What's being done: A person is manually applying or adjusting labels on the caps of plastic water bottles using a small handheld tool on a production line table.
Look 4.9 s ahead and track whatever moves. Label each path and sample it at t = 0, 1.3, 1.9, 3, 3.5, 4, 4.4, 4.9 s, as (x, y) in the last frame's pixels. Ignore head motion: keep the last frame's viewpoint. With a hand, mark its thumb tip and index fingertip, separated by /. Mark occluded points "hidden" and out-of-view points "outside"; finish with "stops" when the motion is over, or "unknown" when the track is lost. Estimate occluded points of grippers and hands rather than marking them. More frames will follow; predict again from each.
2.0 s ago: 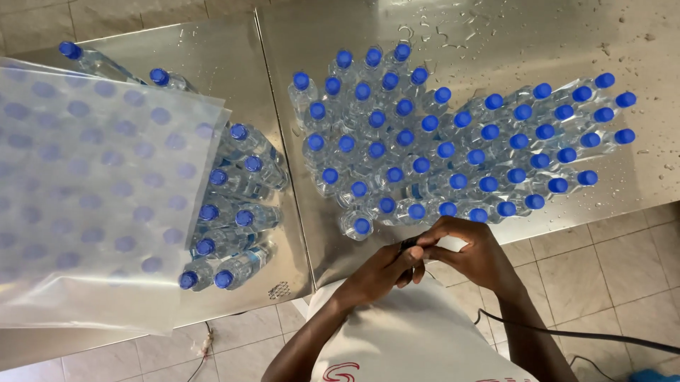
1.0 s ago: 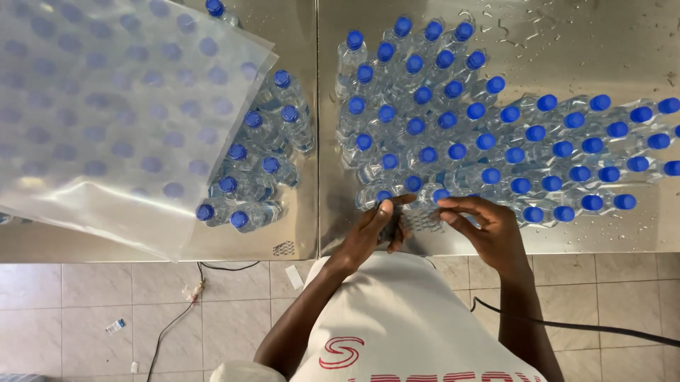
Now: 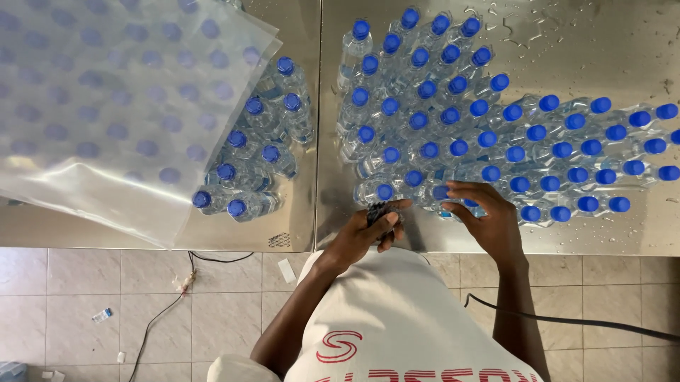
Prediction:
stack of clear printed cap sleeves: (378, 214) (376, 221) (393, 227) (369, 207) (375, 204) (378, 216) (470, 229) (535, 253)
clear cap sleeve: hidden hidden (416, 226) (463, 134) (462, 143) stops
left hand: (392, 214)/(408, 205) (390, 220)/(408, 216) (407, 227)/(422, 212) (384, 197)/(405, 224) (388, 198)/(404, 195) (390, 208)/(408, 203) (460, 209)/(494, 233) (541, 239)/(554, 255)
right hand: (445, 206)/(446, 193) (441, 203)/(439, 179) (415, 248)/(418, 215) (471, 134)/(465, 121) (478, 141)/(474, 132) (464, 157)/(469, 148) (491, 197)/(492, 175) (540, 256)/(542, 238)

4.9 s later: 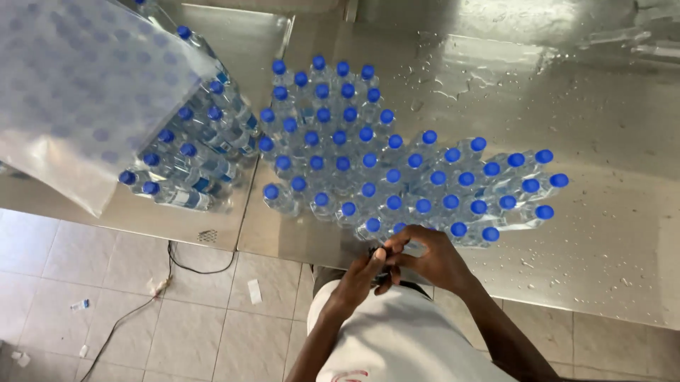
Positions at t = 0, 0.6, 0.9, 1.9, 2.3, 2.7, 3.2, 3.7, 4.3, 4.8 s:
stack of clear printed cap sleeves: (379, 258) (365, 239) (350, 226) (348, 200) (347, 191) (349, 178) (357, 162) (357, 166) (356, 164) (362, 161)
clear cap sleeve: hidden (380, 229) (392, 196) (368, 130) stops
clear cap sleeve: hidden hidden hidden hidden hidden hidden (364, 153) (376, 132) (386, 103) (387, 114)
left hand: (381, 243)/(401, 265) (372, 225)/(387, 237) (358, 212)/(380, 220) (353, 188)/(377, 193) (352, 180)/(376, 187) (346, 162)/(376, 175) (359, 150)/(382, 150) (360, 152)/(380, 158) (359, 152)/(386, 159) (365, 151)/(393, 158)
right hand: (388, 263)/(389, 246) (387, 239)/(385, 223) (402, 200)/(401, 187) (374, 140)/(383, 132) (373, 145)/(372, 135) (371, 149)/(372, 128) (376, 176)/(374, 159) (395, 139)/(389, 125) (397, 110)/(394, 103) (394, 131)/(393, 121)

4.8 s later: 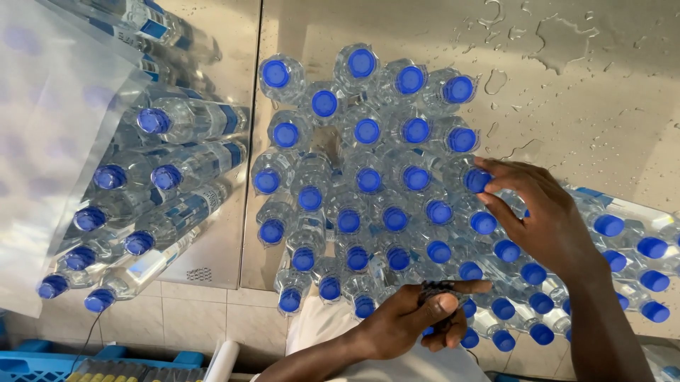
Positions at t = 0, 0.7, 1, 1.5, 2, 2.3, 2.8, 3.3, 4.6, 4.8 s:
stack of clear printed cap sleeves: (439, 294) (411, 338) outside outside outside (354, 353) (337, 354) (366, 366) outside outside
clear cap sleeve: hidden hidden hidden outside (394, 329) (398, 315) (406, 266) (413, 274) (400, 325) (400, 325)
clear cap sleeve: hidden hidden hidden hidden hidden hidden hidden hidden outside (479, 353)
left hand: (453, 297)/(487, 285) (424, 350)/(455, 334) outside outside outside (364, 370)/(378, 324) (342, 369)/(356, 323) outside/(396, 338) outside outside
right hand: (482, 205)/(484, 190) (477, 317)/(485, 292) outside/(433, 364) outside/(419, 344) (402, 336)/(400, 313) (413, 330)/(404, 308) (411, 279)/(401, 264) (420, 300)/(401, 265) outside/(474, 379) (496, 366)/(498, 346)

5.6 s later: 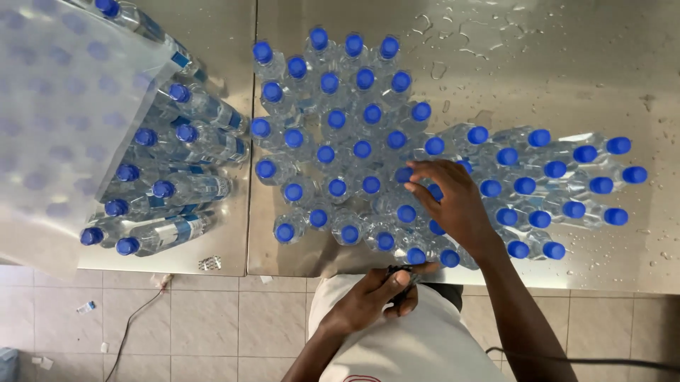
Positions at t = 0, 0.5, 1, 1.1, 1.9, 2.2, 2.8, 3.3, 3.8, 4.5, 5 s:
stack of clear printed cap sleeves: (399, 277) (387, 273) (394, 275) (396, 278) (380, 275) (368, 266) (369, 266) (357, 263) (372, 267) (393, 296) (365, 290)
clear cap sleeve: hidden hidden hidden (404, 272) (411, 256) (405, 211) (407, 218) (408, 213) stops
clear cap sleeve: hidden hidden hidden hidden hidden hidden hidden hidden hidden (406, 285) (434, 181)
left hand: (406, 271)/(436, 267) (388, 261)/(419, 258) (394, 264)/(408, 300) (401, 271)/(408, 309) (382, 266)/(399, 295) (374, 250)/(399, 274) (370, 261)/(376, 232) (353, 259)/(374, 230) (365, 261)/(394, 237) (397, 291)/(403, 327) (364, 280)/(397, 287)
right hand: (408, 190)/(412, 181) (413, 185)/(412, 182) (402, 286)/(402, 274) (404, 288)/(405, 264) (427, 253)/(421, 237) (412, 204)/(407, 193) (409, 227)/(414, 228) (411, 226)/(410, 218) (411, 236)/(413, 214) (416, 290)/(412, 272) (441, 183)/(433, 171)

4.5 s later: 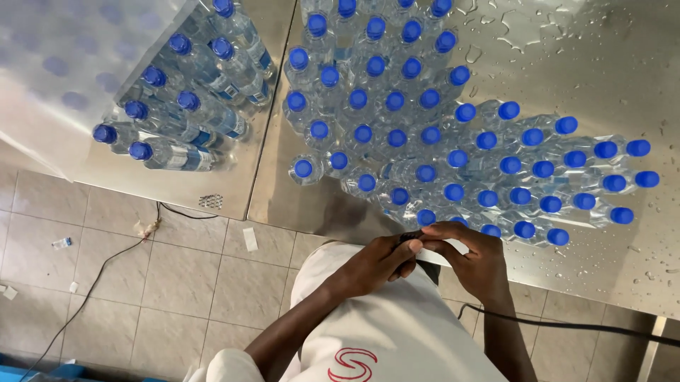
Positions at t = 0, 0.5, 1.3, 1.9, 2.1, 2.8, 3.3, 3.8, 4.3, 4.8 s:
stack of clear printed cap sleeves: (410, 239) (378, 236) (435, 210) (495, 180) (501, 186) (405, 227) (370, 253) (404, 247) (423, 217) (418, 194)
clear cap sleeve: (421, 236) (467, 141) (464, 152) stops
clear cap sleeve: hidden hidden hidden hidden (516, 176) (476, 160) (470, 104) stops
left hand: (416, 233)/(415, 271) (381, 223)/(409, 240) (437, 200)/(455, 241) (506, 173)/(505, 212) (513, 180)/(523, 212) (407, 215)/(434, 220) (371, 238)/(398, 223) (411, 236)/(431, 225) (433, 201)/(444, 205) (421, 169)/(436, 188)
right hand: (428, 245)/(428, 225) (475, 142)/(471, 127) (461, 164)/(465, 153) (491, 201)/(498, 184) (503, 205)/(516, 177) (485, 166)/(475, 149) (475, 96)/(466, 90) (462, 113)/(462, 111) (541, 59)/(530, 43) (530, 69)/(521, 53)

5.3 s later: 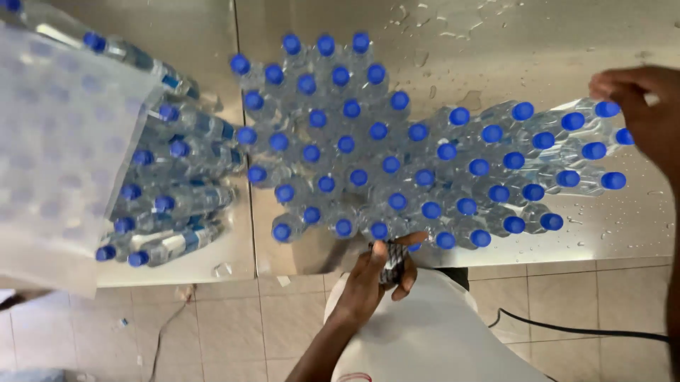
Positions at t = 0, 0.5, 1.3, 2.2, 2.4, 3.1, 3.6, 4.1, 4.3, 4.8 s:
stack of clear printed cap sleeves: (392, 261) (404, 278) (408, 278) (350, 276) (360, 277) (375, 282) (402, 285) (394, 277) (383, 282) (377, 281)
clear cap sleeve: hidden hidden (421, 273) (409, 238) (411, 243) (414, 242) (412, 248) stops
clear cap sleeve: hidden hidden hidden hidden hidden hidden (415, 278) (434, 254) (435, 206) (433, 202)
left hand: (378, 243)/(425, 238) (394, 262)/(421, 294) (413, 271)/(416, 307) (342, 255)/(379, 290) (352, 255)/(387, 292) (370, 260)/(402, 298) (404, 271)/(429, 298) (395, 267)/(422, 284) (383, 263)/(409, 300) (377, 262)/(404, 302)
right hand: (604, 82)/(596, 77) (410, 287)/(406, 267) (423, 278)/(421, 276) (418, 238)/(407, 223) (421, 255)/(411, 240) (416, 258)/(413, 232) (413, 280)/(418, 274) (438, 249)/(431, 243) (443, 198)/(436, 194) (443, 199)/(437, 185)

